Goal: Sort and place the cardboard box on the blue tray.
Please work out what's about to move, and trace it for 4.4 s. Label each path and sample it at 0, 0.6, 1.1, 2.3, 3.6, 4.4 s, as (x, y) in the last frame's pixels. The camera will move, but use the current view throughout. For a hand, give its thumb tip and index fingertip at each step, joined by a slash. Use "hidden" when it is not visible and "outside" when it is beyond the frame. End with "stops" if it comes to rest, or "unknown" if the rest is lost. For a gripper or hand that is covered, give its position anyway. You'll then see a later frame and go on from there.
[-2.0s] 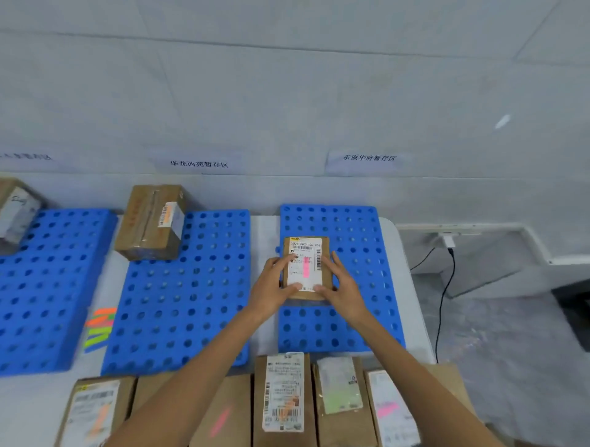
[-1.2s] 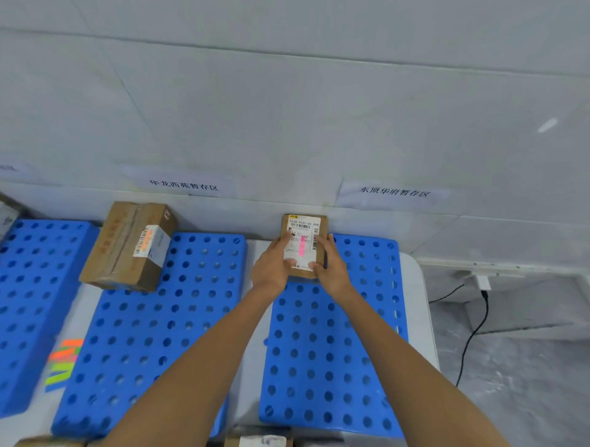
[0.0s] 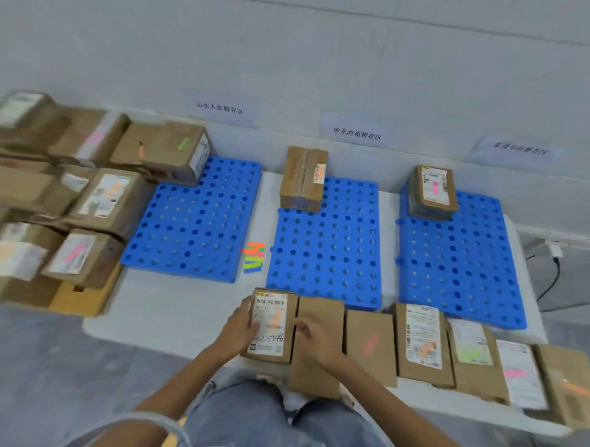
cardboard box with handwritten number and orange tag: (271, 324) (260, 320) (323, 233) (344, 171) stops
plain cardboard box with green tag: (317, 346) (317, 346) (317, 346) (317, 346) (288, 331) (207, 193)
left hand: (260, 319)/(258, 296) (240, 321)/(242, 293) (306, 242)/(303, 209) (301, 197)/(310, 176) (276, 331)/(277, 298) (201, 199)/(203, 183)
right hand: (298, 332)/(291, 325) (272, 329)/(269, 313) (336, 255)/(339, 228) (352, 184)/(356, 163) (308, 337)/(305, 311) (220, 214)/(223, 189)

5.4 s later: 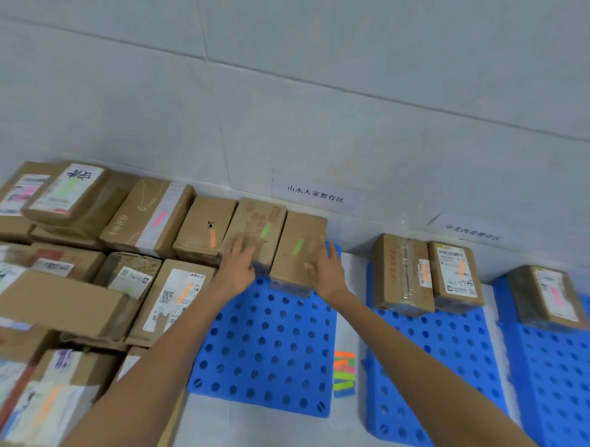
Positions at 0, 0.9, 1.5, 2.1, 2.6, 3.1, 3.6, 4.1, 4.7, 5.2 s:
left hand: (247, 265)/(257, 235) outside outside outside outside outside outside (574, 340)/(578, 311) (582, 349)/(576, 320) outside
right hand: (309, 262)/(323, 236) outside outside outside outside outside outside outside outside outside

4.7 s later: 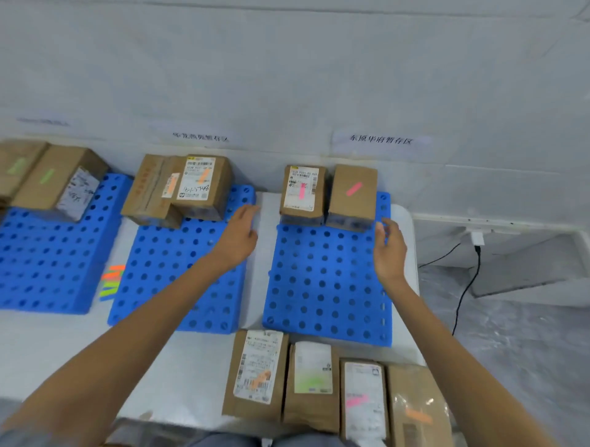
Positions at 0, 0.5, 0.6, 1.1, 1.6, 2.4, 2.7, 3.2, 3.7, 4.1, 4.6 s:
cardboard box with long label and orange tag: (257, 373) (258, 378) (258, 377) (245, 371) (206, 349) (125, 255) (132, 247) stops
cardboard box with white and green label: (313, 382) (313, 382) (313, 382) (313, 382) (313, 382) (313, 382) (313, 382) (313, 382) (307, 390) (288, 378) (142, 301)
left hand: (253, 229)/(257, 205) (229, 390)/(237, 355) (231, 386)/(235, 351) (209, 397)/(224, 365) (155, 379)/(161, 364) (83, 275)/(92, 255) (87, 270)/(94, 237) (115, 297)/(132, 273) (280, 427)/(293, 388) (255, 407)/(265, 382) (77, 330)/(76, 316)
right hand: (377, 224)/(379, 221) (285, 394)/(277, 386) (279, 394)/(271, 385) (250, 400)/(253, 375) (218, 389)/(214, 360) (114, 280)/(119, 252) (125, 268)/(132, 241) (207, 307)/(195, 299) (326, 422)/(321, 410) (310, 414)/(303, 393) (151, 357)/(135, 330)

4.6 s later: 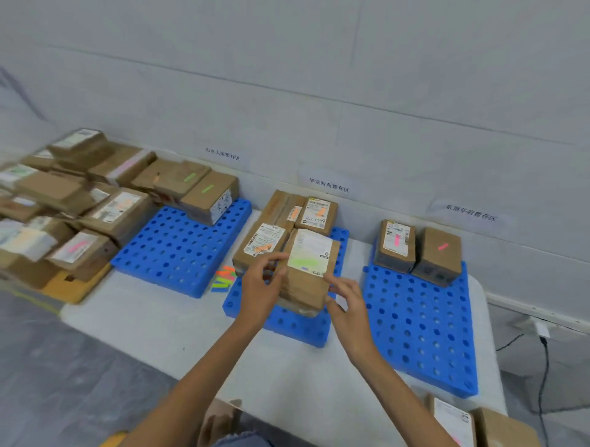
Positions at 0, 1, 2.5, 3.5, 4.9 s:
cardboard box with white and green label: (308, 267) (233, 199) (240, 196) stops
cardboard box with full white label and pink tag: (448, 428) (448, 428) (448, 428) (420, 412) (385, 273)
left hand: (284, 266)/(288, 256) (205, 195)/(212, 185) (362, 324)/(373, 326) (406, 420)/(417, 403) (404, 294)/(418, 280)
right hand: (328, 297)/(322, 275) (226, 207)/(235, 196) (442, 338)/(433, 336) (446, 430)/(436, 409) (487, 341)/(472, 326)

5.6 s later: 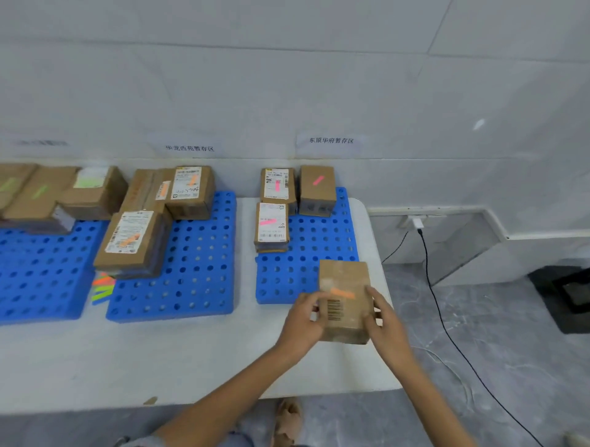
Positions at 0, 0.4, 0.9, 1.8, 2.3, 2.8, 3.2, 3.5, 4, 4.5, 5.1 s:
cardboard box with barcode and orange tag: (344, 300) (225, 250) (170, 233) (170, 223) stops
long narrow cardboard box: hidden hidden hidden outside outside outside outside outside outside (31, 163) (39, 163)
left hand: (326, 313)/(334, 295) (208, 263)/(210, 249) (134, 238)/(136, 219) outside outside outside outside outside outside outside outside
right hand: (369, 315)/(367, 287) (240, 267)/(243, 239) (169, 256)/(171, 235) (65, 274)/(57, 275) outside outside outside outside outside (55, 174)/(65, 160) outside

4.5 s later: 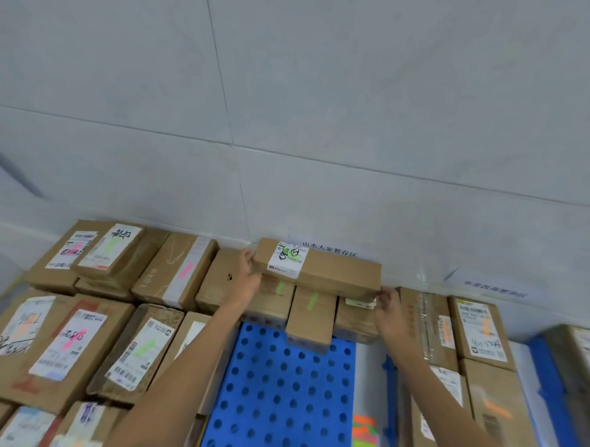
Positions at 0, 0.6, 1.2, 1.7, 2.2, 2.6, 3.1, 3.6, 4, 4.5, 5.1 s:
cardboard box with handwritten characters and green tag: (110, 250) (110, 250) (110, 250) (115, 250) (107, 249) (177, 271) (243, 330) (249, 355) (249, 350) (248, 355) (248, 355)
cardboard box with QR label and orange tag: (192, 341) (192, 341) (192, 341) (192, 341) (192, 341) (192, 341) (192, 341) (192, 341) (192, 341) (197, 358) (181, 361)
left hand: (261, 276)/(256, 251) (179, 346)/(187, 327) (52, 323)/(61, 300) (78, 263)/(77, 251) (72, 257)/(66, 256) (150, 291)/(146, 270) (208, 323)/(217, 318) (229, 362)/(233, 348) (224, 356)/(230, 332) (162, 378)/(170, 349) (140, 376)/(150, 353)
right hand: (377, 309)/(380, 289) (323, 337)/(311, 321) (212, 325)/(193, 330) (106, 264)/(132, 260) (104, 265)/(114, 259) (165, 306)/(193, 296) (271, 321)/(284, 317) (252, 369)/(274, 351) (254, 363)/(279, 346) (190, 403)/(203, 375) (166, 415)/(181, 381)

